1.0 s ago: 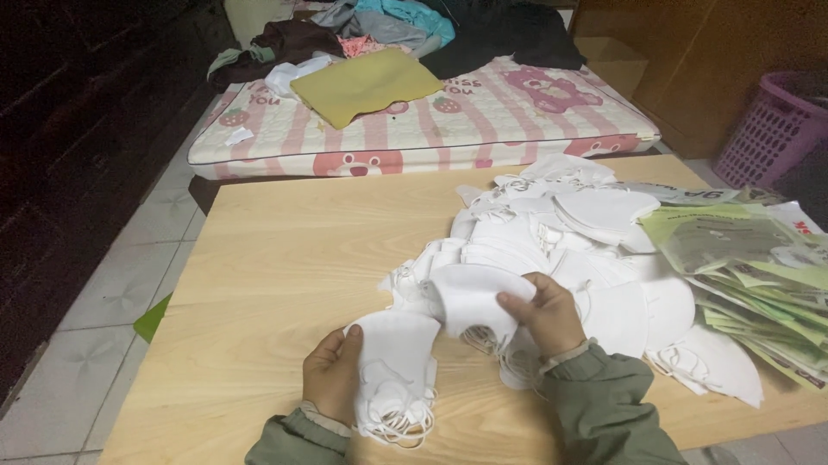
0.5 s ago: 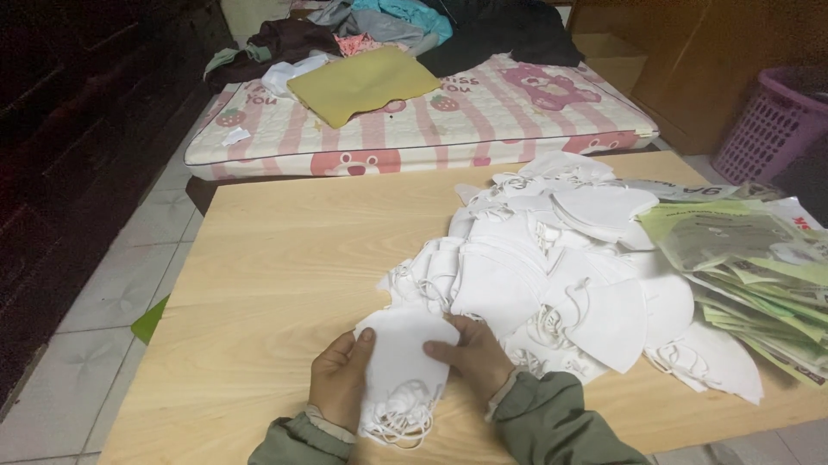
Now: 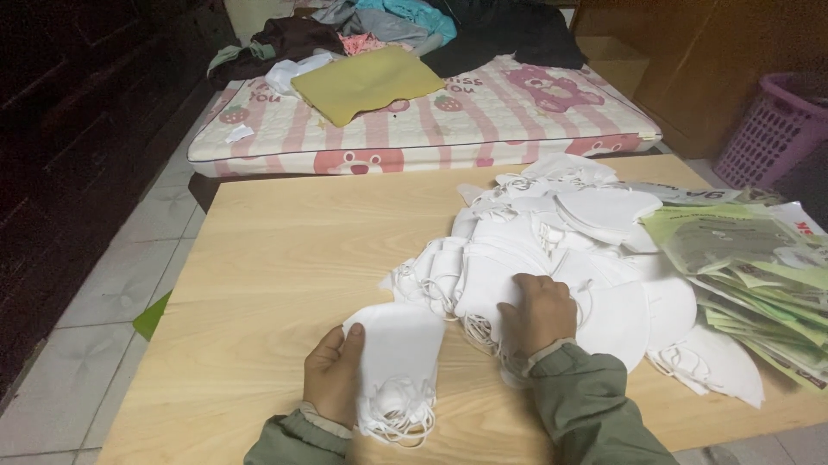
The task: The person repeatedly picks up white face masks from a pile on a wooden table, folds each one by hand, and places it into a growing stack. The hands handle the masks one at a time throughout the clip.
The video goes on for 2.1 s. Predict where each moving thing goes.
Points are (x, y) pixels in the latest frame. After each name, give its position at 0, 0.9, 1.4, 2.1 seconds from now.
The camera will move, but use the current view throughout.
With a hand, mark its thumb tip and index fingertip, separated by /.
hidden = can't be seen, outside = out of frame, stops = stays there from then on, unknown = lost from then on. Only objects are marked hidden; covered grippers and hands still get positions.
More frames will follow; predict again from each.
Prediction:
white face mask: (497, 287) (492, 290) (413, 357) (399, 351)
left hand: (358, 328)/(371, 330) (361, 327)/(374, 332) (376, 333)/(389, 332) (363, 331)/(373, 327)
right hand: (503, 307)/(517, 280) (499, 297)/(510, 287) (430, 342)/(433, 335) (505, 306)/(518, 274)

